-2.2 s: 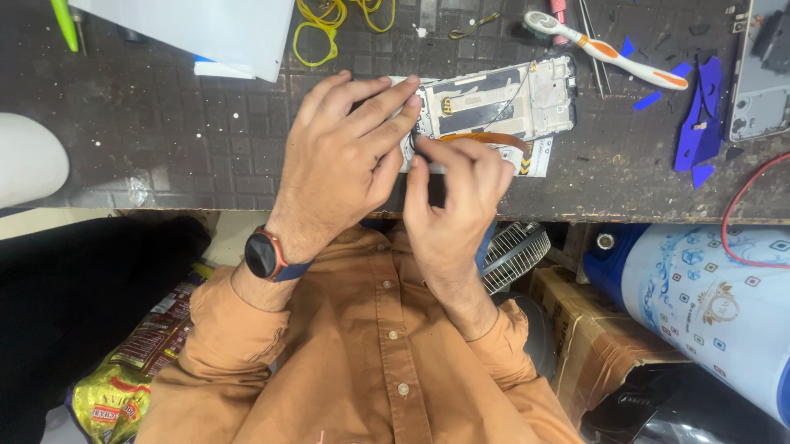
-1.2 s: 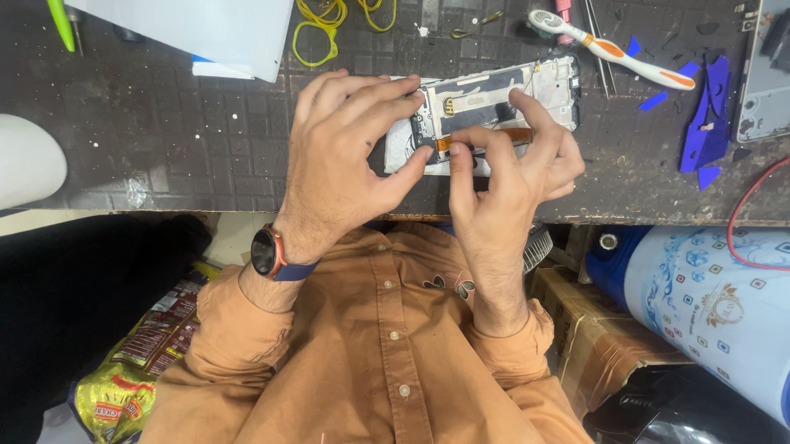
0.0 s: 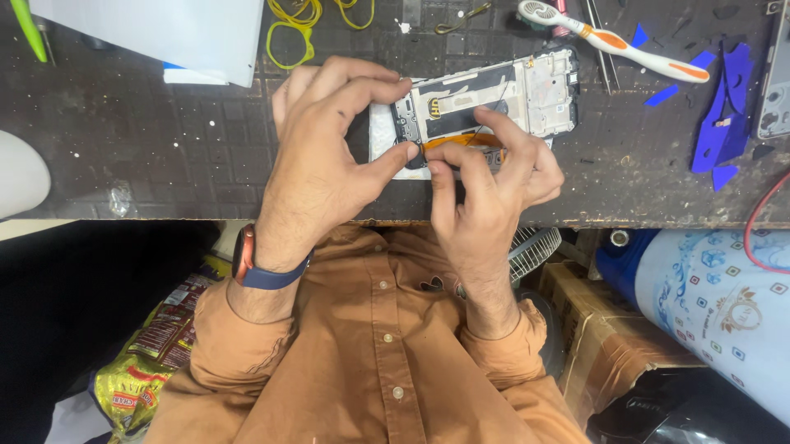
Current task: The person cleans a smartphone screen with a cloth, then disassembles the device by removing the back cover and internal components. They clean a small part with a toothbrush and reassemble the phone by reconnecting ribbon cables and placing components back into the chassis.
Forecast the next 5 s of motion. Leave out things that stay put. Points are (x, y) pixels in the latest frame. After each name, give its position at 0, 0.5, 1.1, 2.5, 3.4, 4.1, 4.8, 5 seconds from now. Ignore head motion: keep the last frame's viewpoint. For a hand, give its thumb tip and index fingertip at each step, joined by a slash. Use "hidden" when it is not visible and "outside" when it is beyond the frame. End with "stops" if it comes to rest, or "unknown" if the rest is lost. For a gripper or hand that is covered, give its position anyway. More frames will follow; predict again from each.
smartphone chassis with orange ribbon cable: (486, 105) (480, 104) (479, 105) (485, 103) (583, 96) (674, 283) (700, 206) (651, 133)
left hand: (410, 151)/(405, 93) (406, 147)/(400, 92) (409, 146)/(403, 91) (414, 127)/(393, 74) (443, 225)/(419, 160) (461, 317)/(451, 273) (473, 311)/(459, 269) (472, 291)/(469, 225)
right hand: (431, 159)/(437, 161) (429, 165)/(430, 163) (463, 176)/(467, 167) (434, 169)/(427, 156) (484, 240)/(499, 209) (526, 323)/(527, 281) (531, 312)/(534, 264) (536, 300)/(517, 261)

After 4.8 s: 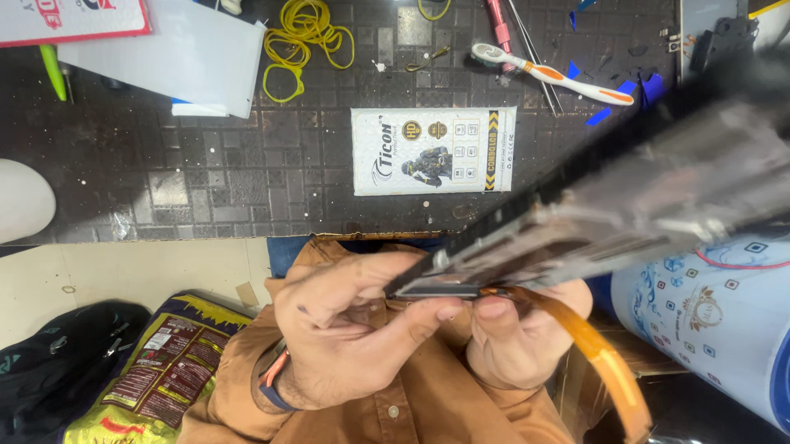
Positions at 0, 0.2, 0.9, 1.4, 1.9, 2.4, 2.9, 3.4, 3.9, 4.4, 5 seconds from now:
smartphone chassis with orange ribbon cable: (617, 197) (573, 142) (495, 127) (460, 107) (453, 124) (447, 131) (448, 134) (445, 138) (447, 122) (485, 126) (473, 128)
left hand: (442, 305)/(427, 267) (441, 287)/(435, 230) (434, 263)/(429, 204) (421, 231)/(414, 188) (415, 231)/(416, 197) (414, 220)/(416, 189) (417, 218)/(419, 183) (411, 220)/(414, 187) (407, 228)/(412, 189) (420, 235)/(428, 205) (417, 231)/(416, 193)
right hand: (493, 301)/(496, 262) (497, 290)/(483, 262) (496, 258)/(466, 243) (460, 229)/(489, 209) (444, 208)/(445, 196) (434, 218)/(438, 209) (446, 215)/(446, 215) (430, 224)/(438, 215) (433, 227)/(447, 218) (442, 238)/(457, 241) (443, 238)/(457, 242)

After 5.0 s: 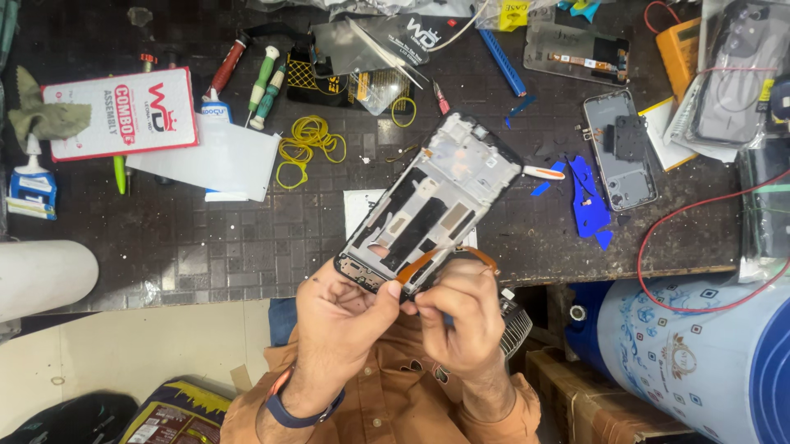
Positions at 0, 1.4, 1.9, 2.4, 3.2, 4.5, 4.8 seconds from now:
smartphone chassis with orange ribbon cable: (431, 206) (425, 204) (430, 205) (429, 211) (405, 221) (423, 213) (424, 212)
left hand: (397, 285)/(395, 256) (401, 294)/(389, 253) (408, 295)/(396, 257) (410, 298)/(397, 261) (361, 274)/(345, 219) (369, 217)/(356, 194) (373, 228)/(359, 181)
right hand: (418, 290)/(428, 290) (413, 288)/(433, 282) (430, 274)/(446, 271) (432, 271)/(450, 269) (477, 265)/(508, 234) (467, 215)/(492, 183) (468, 214)/(492, 183)

